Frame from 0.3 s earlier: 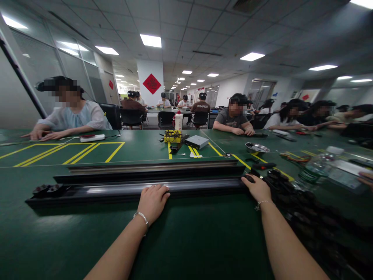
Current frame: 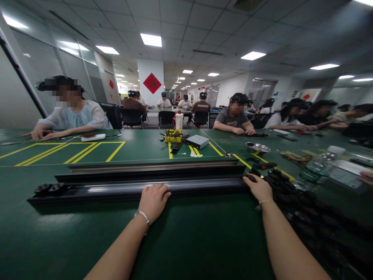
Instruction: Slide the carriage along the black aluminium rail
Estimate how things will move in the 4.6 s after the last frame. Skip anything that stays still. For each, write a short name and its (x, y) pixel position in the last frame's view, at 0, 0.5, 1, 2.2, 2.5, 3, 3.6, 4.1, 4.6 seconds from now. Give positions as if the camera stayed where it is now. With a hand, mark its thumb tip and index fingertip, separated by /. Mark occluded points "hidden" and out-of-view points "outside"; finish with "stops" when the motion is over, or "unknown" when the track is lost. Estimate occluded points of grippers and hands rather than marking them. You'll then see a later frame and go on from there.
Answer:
black wheeled carriage: (252, 178) (251, 178) (252, 178) (256, 179) (256, 179) (256, 178) (258, 179) (259, 179) (261, 180)
right hand: (244, 178)/(247, 176) (244, 177)/(247, 176) (245, 177)/(249, 176) (248, 178)/(251, 176) (248, 178)/(251, 176) (249, 178)/(252, 177) (252, 178)/(254, 177) (252, 178)/(255, 178) (254, 178)/(257, 178)

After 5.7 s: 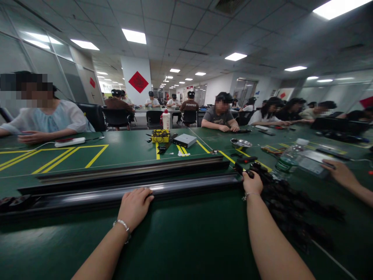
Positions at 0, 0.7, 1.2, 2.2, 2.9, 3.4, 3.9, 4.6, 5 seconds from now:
black wheeled carriage: (251, 174) (269, 175) (256, 168) hidden hidden hidden hidden hidden hidden
black wheeled carriage: (21, 201) (21, 201) (21, 201) (27, 201) (27, 205) (29, 204) (27, 204) (31, 204) (31, 204)
left hand: (152, 196)/(152, 194) (152, 196)/(152, 194) (152, 195)/(153, 194) (51, 198)/(20, 202) (39, 205)/(18, 205) (44, 200)/(25, 200) (43, 201)/(31, 200) (47, 201)/(35, 201) (49, 201)/(38, 200)
right hand: (244, 173)/(249, 172) (266, 177)/(273, 171) (250, 172)/(253, 165) (205, 178)/(201, 172) (204, 176)/(201, 171) (131, 194)/(135, 183) (130, 196)/(134, 184) stops

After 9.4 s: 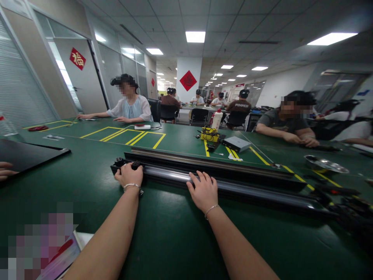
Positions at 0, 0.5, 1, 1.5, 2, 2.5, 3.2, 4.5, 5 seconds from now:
left hand: (141, 166)/(135, 164) (140, 166)/(135, 164) (142, 167)/(136, 164) (139, 162)/(136, 164) (135, 162)/(134, 163) (134, 162)/(133, 162) (134, 162)/(133, 163) (135, 175)/(133, 168) (135, 176)/(134, 169)

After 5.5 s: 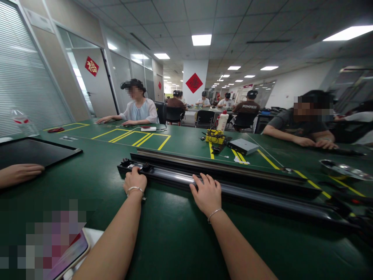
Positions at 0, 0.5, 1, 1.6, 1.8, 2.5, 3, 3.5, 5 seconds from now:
left hand: (140, 176)/(139, 170) (139, 176)/(140, 170) (140, 176)/(140, 170) (140, 176)/(140, 170) (140, 176)/(141, 170) (140, 176)/(141, 170) (140, 176)/(142, 170) (140, 176)/(142, 170) (142, 176)/(146, 172)

